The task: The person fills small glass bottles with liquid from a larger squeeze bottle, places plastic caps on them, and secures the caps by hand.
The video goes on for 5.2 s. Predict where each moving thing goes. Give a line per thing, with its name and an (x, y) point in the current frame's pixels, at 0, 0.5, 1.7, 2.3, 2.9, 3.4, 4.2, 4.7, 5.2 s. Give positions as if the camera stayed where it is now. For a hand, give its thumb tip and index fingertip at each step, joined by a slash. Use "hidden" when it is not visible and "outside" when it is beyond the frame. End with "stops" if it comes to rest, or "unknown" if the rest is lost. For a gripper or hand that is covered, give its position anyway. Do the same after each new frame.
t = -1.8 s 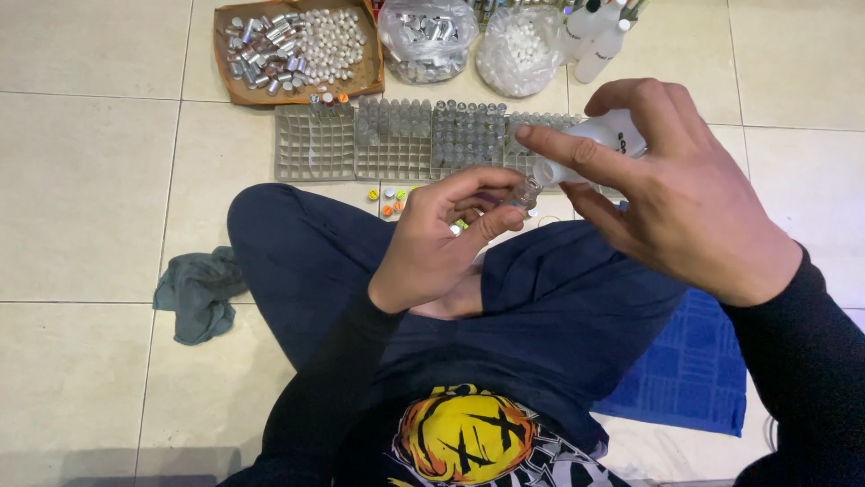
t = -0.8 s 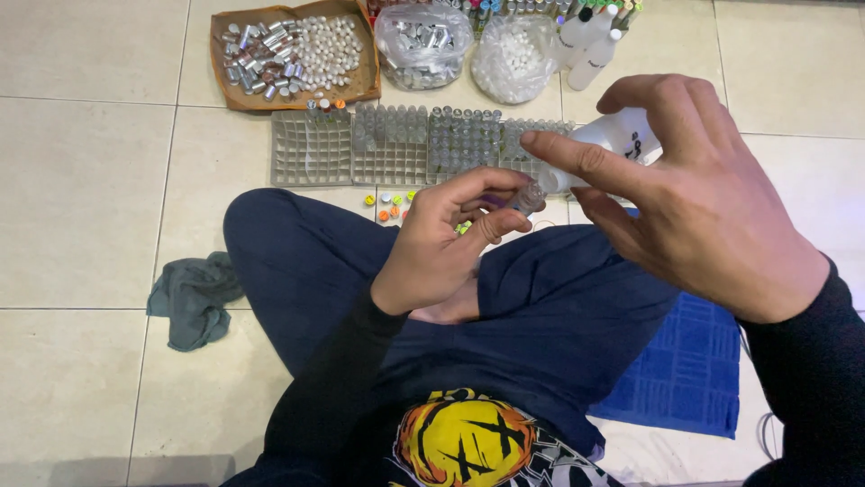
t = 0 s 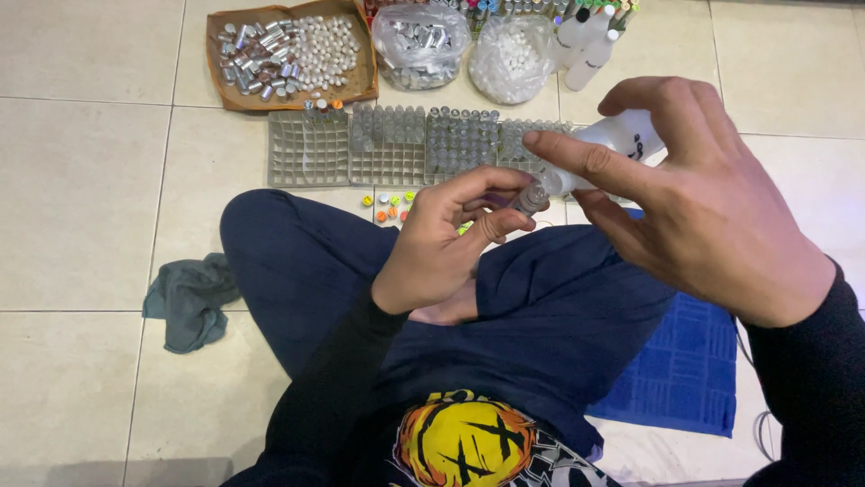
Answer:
translucent plastic squeeze bottle: (608, 149) (580, 57) (539, 98) stops
small glass vial with yellow label: (530, 200) (470, 154) (415, 139) (415, 142) (435, 151) (493, 177) (505, 198) (510, 191) (493, 178)
small white plastic plug: hidden hidden hidden hidden (520, 64) (528, 146) (521, 191) (526, 185) (517, 150)
left hand: (530, 218)/(531, 192) (471, 166)/(479, 140) (419, 145)/(422, 130) (420, 150)/(423, 133) (437, 159)/(440, 144) (491, 191)/(496, 170) (470, 215)/(511, 191) (482, 209)/(518, 184) (488, 180)/(506, 192)
right hand: (584, 190)/(539, 133) (572, 72)/(587, 19) (515, 68)/(514, 63) (524, 74)/(530, 72) (521, 60)/(519, 60) (533, 149)/(520, 141) (541, 200)/(540, 194) (540, 186)/(550, 195) (508, 165)/(508, 173)

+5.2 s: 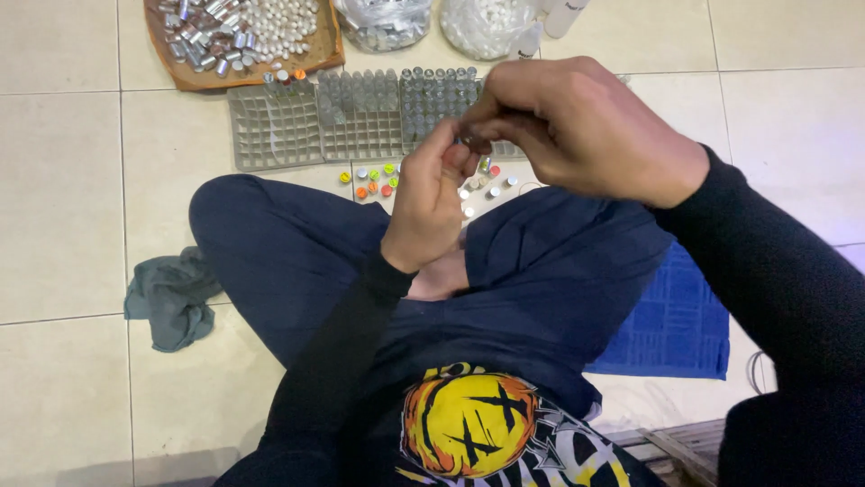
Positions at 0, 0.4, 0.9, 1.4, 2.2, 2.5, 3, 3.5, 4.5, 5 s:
small glass vial with yellow label: (468, 139) (448, 125) (477, 129) (468, 133) (248, 95) (228, 84) (236, 82) (246, 79) (324, 109) (349, 128)
small white plastic plug: (490, 104) (479, 72) (499, 79) (483, 92) (246, 61) (244, 58) (241, 55) (238, 52) (328, 83) hidden
silver cap with neon green sticker: (374, 174) (374, 174) (374, 174) (374, 174) (374, 174) (374, 174) (374, 174) (374, 174) (382, 163) (362, 95)
left hand: (462, 142)/(484, 153) (424, 121)/(460, 110) (453, 151)/(471, 116) (454, 155)/(462, 125) (178, 141)/(182, 131) (234, 138)/(230, 131) (247, 148)/(244, 141) (243, 86)/(252, 76) (320, 108)/(329, 102) (342, 124)/(354, 122)
right hand: (481, 123)/(483, 132) (469, 82)/(459, 74) (497, 88)/(480, 74) (483, 105)/(473, 87) (243, 62)/(236, 60) (220, 57)/(220, 61) (228, 60)/(226, 60) (235, 53)/(230, 52) (382, 172)/(380, 162) (373, 98)/(360, 86)

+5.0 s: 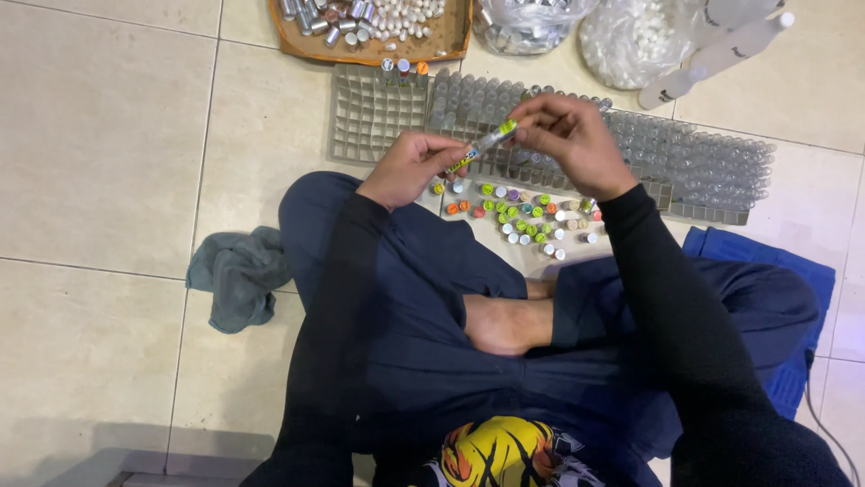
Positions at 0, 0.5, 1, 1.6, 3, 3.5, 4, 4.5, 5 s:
small glass vial with yellow label: (470, 154) (470, 160) (475, 163) (481, 165) (506, 172) (565, 210) (568, 255) (803, 326) (546, 264)
silver cap with neon green sticker: (504, 130) (491, 142) (498, 149) (503, 153) (530, 153) (599, 191) (602, 239) outside (559, 283)
left hand: (467, 150)/(476, 147) (470, 161)/(477, 154) (475, 164)/(484, 158) (477, 166)/(486, 152) (498, 169)/(509, 160) (554, 204)/(555, 172) (476, 180)/(559, 144) (417, 181)/(476, 140) (460, 179)/(524, 125)
right hand: (516, 136)/(506, 120) (500, 152)/(494, 134) (499, 162)/(496, 140) (515, 159)/(504, 122) (537, 160)/(522, 133) (575, 207)/(601, 154) (569, 255)/(591, 215) (863, 360)/outside (522, 263)/(535, 232)

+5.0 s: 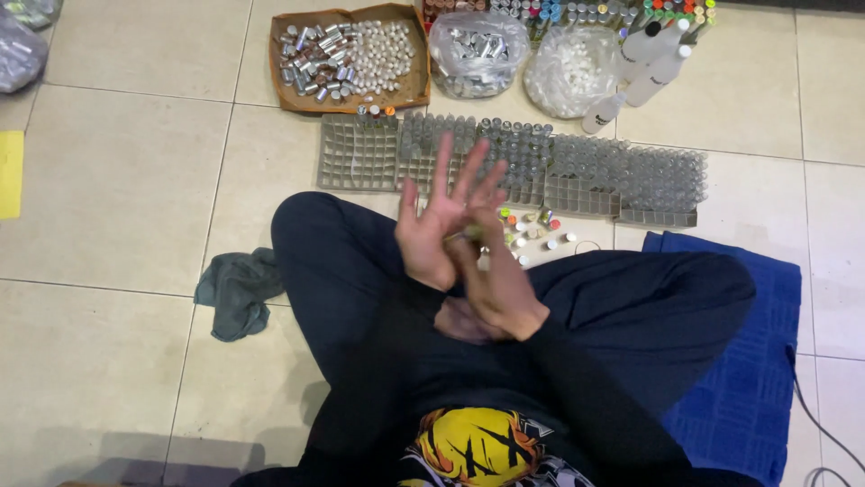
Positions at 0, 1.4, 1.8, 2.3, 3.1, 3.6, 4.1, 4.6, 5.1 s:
small glass vial with yellow label: (473, 238) (411, 221) (315, 100) (318, 108) (321, 118) stops
silver cap with neon green sticker: (484, 253) (434, 208) (322, 82) (320, 90) (321, 110) stops
left hand: (401, 176)/(451, 134) (368, 179)/(410, 149) (293, 150)/(293, 146) (332, 165)/(325, 163) (328, 170)/(324, 162) (342, 145)/(331, 125) (453, 209)/(465, 200) (460, 211)/(448, 230) (451, 209)/(461, 195)
right hand: (452, 238)/(463, 214) (429, 216)/(424, 192) (323, 92)/(323, 81) (324, 102)/(323, 87) (332, 114)/(316, 105) (502, 139)/(517, 162) (585, 219)/(579, 209) (520, 220)/(523, 211) (509, 220)/(505, 206)

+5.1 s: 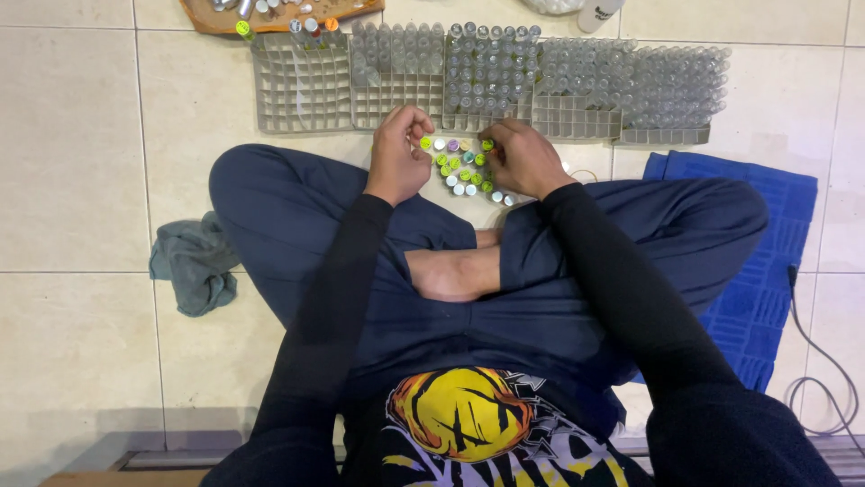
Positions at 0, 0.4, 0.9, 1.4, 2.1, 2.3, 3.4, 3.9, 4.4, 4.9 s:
translucent plastic squeeze bottle: (599, 12) (599, 12) (599, 12) (599, 12) (599, 12) (599, 12) outside (620, 95) (616, 176) (629, 180)
small glass vial with yellow label: hidden (528, 106) (521, 103) (522, 102) (502, 125) (468, 135) (442, 115) (477, 128) (516, 178) (525, 189)
left hand: (418, 151)/(428, 133) (414, 125)/(426, 134) (414, 123)/(424, 130) (413, 122)/(423, 130) (495, 134)/(493, 113) (474, 128)/(476, 112) (449, 119)/(451, 108) (485, 146)/(476, 104) (531, 196)/(522, 138) (539, 215)/(540, 158)
right hand: (488, 156)/(482, 138) (520, 112)/(526, 101) (515, 106)/(522, 97) (522, 108)/(521, 104) (507, 147)/(518, 136) (484, 155)/(491, 139) outside (593, 128)/(633, 36) (572, 202)/(595, 124) (605, 202)/(613, 133)

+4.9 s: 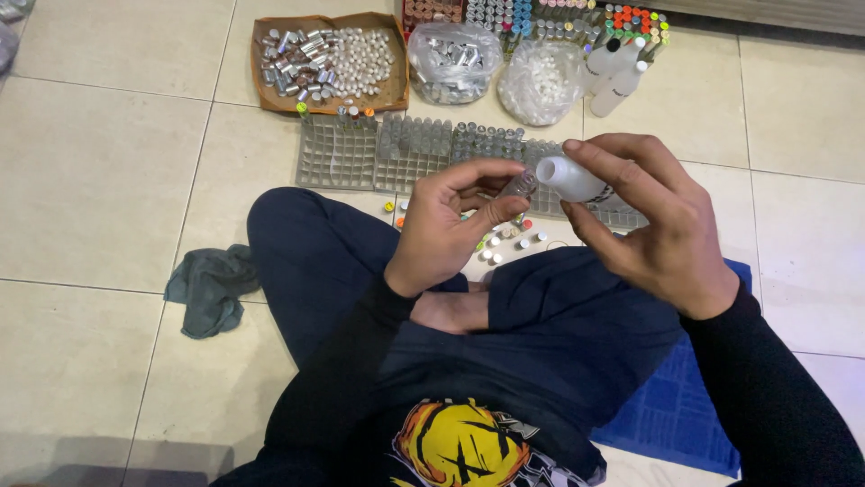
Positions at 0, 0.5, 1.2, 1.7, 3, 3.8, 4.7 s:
translucent plastic squeeze bottle: (584, 181) (597, 183) (600, 181) (599, 180) (604, 180) (609, 180) (617, 107)
small glass vial with yellow label: (516, 189) (525, 192) (525, 192) (525, 192) (528, 194) (531, 195) (512, 164)
left hand: (526, 207)/(527, 170) (536, 208)/(534, 172) (536, 209)/(535, 174) (536, 210)/(536, 175) (539, 211)/(538, 178) (542, 213)/(541, 177) (520, 185)/(515, 151)
right hand: (570, 198)/(572, 145) (584, 201)/(580, 148) (586, 202)/(578, 148) (587, 204)/(577, 148) (593, 205)/(580, 152) (597, 203)/(582, 151) (606, 121)/(644, 81)

